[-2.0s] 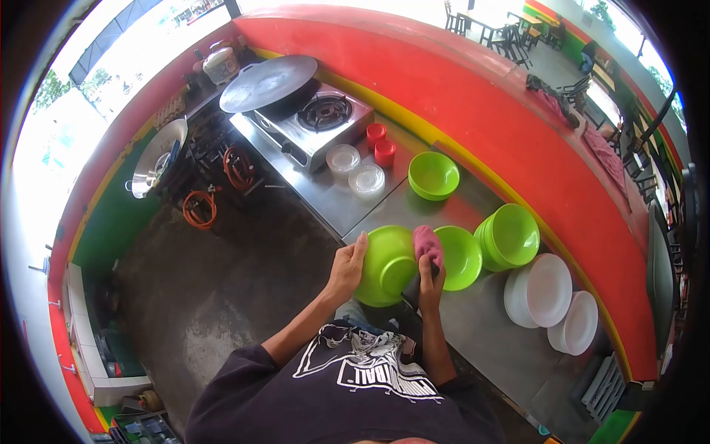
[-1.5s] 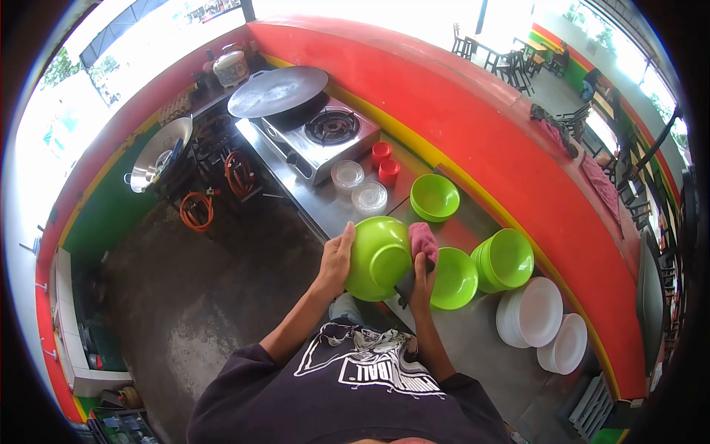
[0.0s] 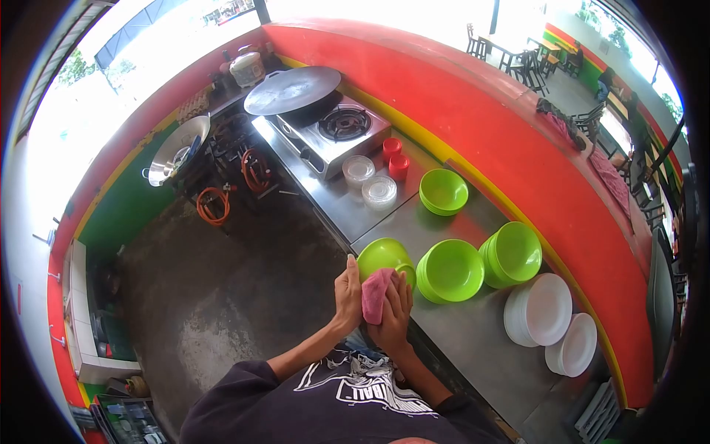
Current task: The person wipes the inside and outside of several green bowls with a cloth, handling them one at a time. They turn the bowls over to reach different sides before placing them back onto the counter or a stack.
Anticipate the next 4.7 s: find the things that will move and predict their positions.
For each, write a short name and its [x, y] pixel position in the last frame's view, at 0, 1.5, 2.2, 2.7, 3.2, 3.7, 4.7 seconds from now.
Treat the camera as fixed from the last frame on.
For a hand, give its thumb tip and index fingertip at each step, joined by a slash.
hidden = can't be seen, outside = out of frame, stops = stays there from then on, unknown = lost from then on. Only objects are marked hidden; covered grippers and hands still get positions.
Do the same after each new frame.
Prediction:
pink and black cloth: [376, 293] [438, 278] [485, 315] [482, 299] [474, 298] [458, 213] [444, 215]
green plastic bowl: [385, 266] [398, 299] [440, 298] [452, 278] [455, 268] stops
left hand: [351, 256]/[374, 272] [371, 278]/[370, 299] [416, 280]/[426, 257] [436, 258]/[448, 236] [440, 250]/[449, 233] [430, 185]/[417, 173] [435, 171]/[440, 164]
right hand: [370, 305]/[379, 283] [442, 279]/[434, 272] [482, 310]/[480, 306] [477, 293]/[485, 294] [472, 292]/[476, 293] [473, 206]/[474, 208] [462, 212]/[460, 214]

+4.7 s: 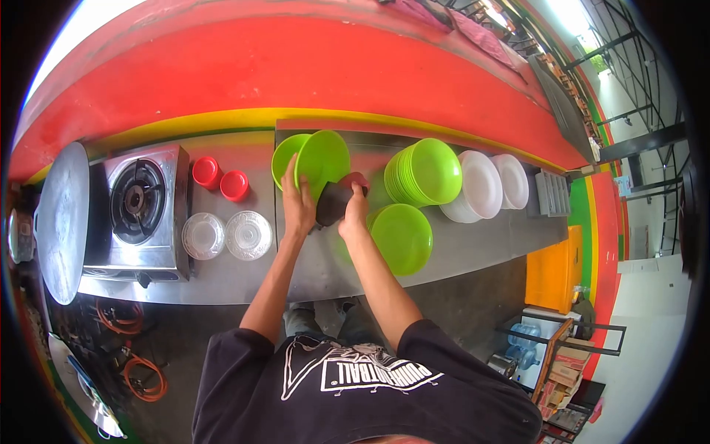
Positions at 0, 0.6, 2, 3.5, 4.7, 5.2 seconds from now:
pink and black cloth: [338, 198] [333, 235] [303, 295] [265, 310] [325, 312] [382, 297]
green plastic bowl: [322, 163] [327, 200] [305, 236] [254, 258] [307, 262] [367, 305]
left hand: [302, 174]/[296, 156] [281, 201]/[299, 193] [250, 241]/[268, 225] [230, 274]/[225, 240] [298, 291]/[280, 255] [364, 320]/[351, 291]
right hand: [356, 180]/[350, 180] [319, 255]/[305, 218] [303, 321]/[288, 284] [260, 331]/[248, 306] [320, 335]/[306, 303] [389, 299]/[378, 288]

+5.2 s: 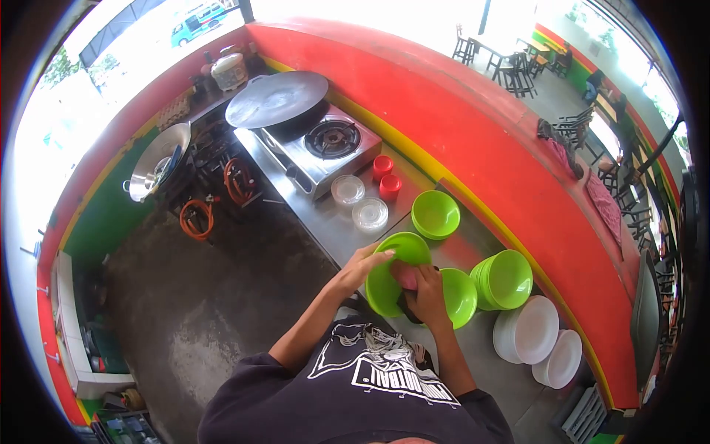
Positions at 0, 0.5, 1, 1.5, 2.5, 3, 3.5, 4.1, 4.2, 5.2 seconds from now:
pink and black cloth: [406, 279] [378, 331] [440, 350] [435, 317] [446, 319] [413, 319] [405, 309] [367, 344] [368, 338] [418, 331]
green plastic bowl: [395, 270] [391, 311] [402, 338] [394, 341] [402, 319] [378, 349] [365, 331] [380, 322] [383, 324] [374, 324]
left hand: [389, 252]/[397, 247] [363, 297]/[379, 293] [374, 306]/[387, 297] [374, 302]/[383, 317] [360, 302]/[381, 313] [363, 301]/[375, 317] [331, 291]/[352, 304] [344, 308]/[369, 314] [352, 313]/[374, 320] [327, 303]/[350, 306]
right hand: [407, 288]/[410, 267] [368, 350]/[373, 329] [418, 361]/[428, 340] [425, 336]/[432, 313] [441, 324]/[443, 313] [408, 332]/[407, 319] [395, 333]/[403, 301] [362, 363]/[366, 340] [366, 355]/[371, 332] [407, 339]/[414, 317]

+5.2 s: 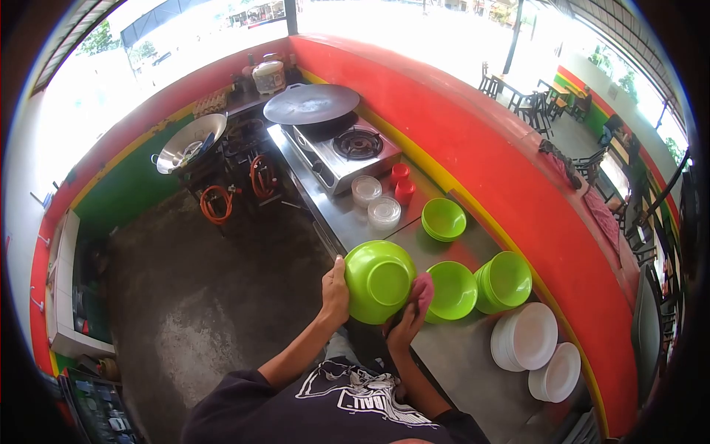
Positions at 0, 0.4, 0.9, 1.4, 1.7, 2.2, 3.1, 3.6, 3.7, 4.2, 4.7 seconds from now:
pink and black cloth: [420, 296] [441, 289] [461, 302] [480, 320] [482, 323] [476, 319] [467, 345] [476, 312] [470, 298] [471, 227] [440, 218]
green plastic bowl: [379, 282] [399, 306] [408, 300] [434, 309] [447, 302] [449, 293] [453, 289] stops
green plastic bowl: [444, 219] [444, 219] [444, 219] [444, 219] [444, 219] [444, 219] [444, 219] [444, 219] [443, 216] [450, 193] [441, 208]
left hand: [338, 258]/[359, 266] [361, 278]/[366, 305] [378, 298]/[393, 281] [412, 293]/[418, 280] [430, 283]/[440, 267] [433, 275]/[442, 258] [436, 227]/[431, 222] [429, 217]/[424, 207] [429, 211]/[426, 202] [440, 180]/[444, 183] [436, 185]/[442, 199]
right hand: [409, 303]/[418, 284] [448, 285]/[439, 276] [461, 308]/[466, 294] [481, 320]/[480, 320] [489, 321]/[490, 320] [486, 320]/[491, 313] [480, 359]/[484, 357] [494, 325]/[495, 317] [493, 311]/[492, 303] [477, 230]/[486, 228] [425, 225]/[440, 219]

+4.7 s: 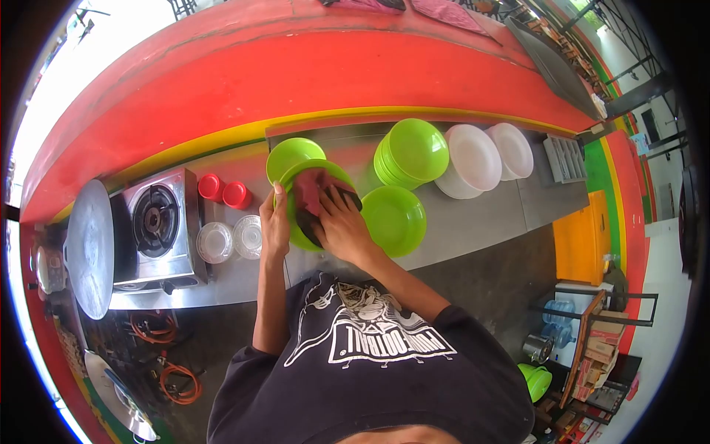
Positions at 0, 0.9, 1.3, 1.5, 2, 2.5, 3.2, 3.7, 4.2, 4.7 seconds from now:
pink and black cloth: [316, 199] [332, 204] [316, 200] [312, 244] [310, 217] [281, 271] [260, 295] [260, 294] [262, 296] [265, 291]
green plastic bowl: [314, 200] [322, 226] [324, 218] [319, 208] [305, 224] [275, 228] [234, 269] [241, 265] stops
left hand: [277, 185]/[294, 181] [297, 212]/[295, 196] [293, 208]/[294, 193] [285, 212]/[288, 195] [273, 219]/[275, 202] [237, 235]/[248, 218] [214, 284]/[210, 261] [216, 280]/[224, 258] stops
right hand: [317, 224]/[318, 199] [340, 184]/[329, 185] [314, 195]/[306, 195] [303, 248]/[293, 232] [322, 227]/[312, 205] [287, 291]/[269, 263] [279, 306]/[257, 295] [280, 311]/[260, 298] [283, 314]/[266, 301] [283, 311]/[268, 297]

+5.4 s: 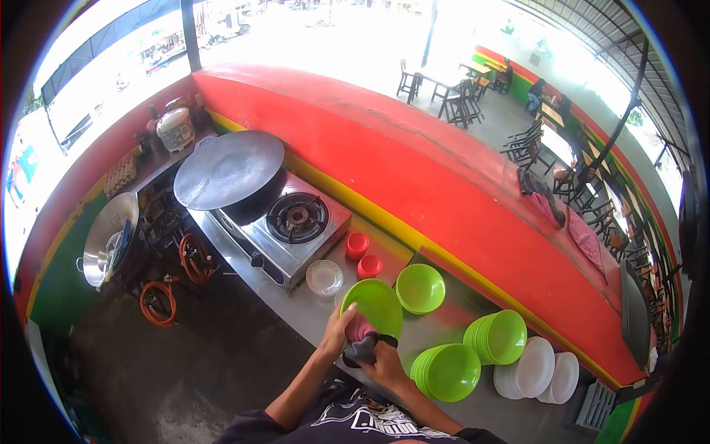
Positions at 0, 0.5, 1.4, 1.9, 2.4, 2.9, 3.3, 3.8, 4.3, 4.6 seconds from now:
pink and black cloth: [362, 339] [348, 367] outside outside outside outside [446, 443] [443, 429] outside [414, 443]
green plastic bowl: [372, 310] [353, 334] outside outside outside outside outside outside outside outside
left hand: [352, 306]/[361, 297] [331, 349]/[333, 331] outside outside/[383, 440] outside/[392, 436] outside/[395, 442] outside outside outside outside
right hand: [355, 359]/[361, 344] [346, 387]/[345, 365] outside outside outside outside/[407, 439] outside/[439, 443] [444, 428]/[435, 417] outside outside

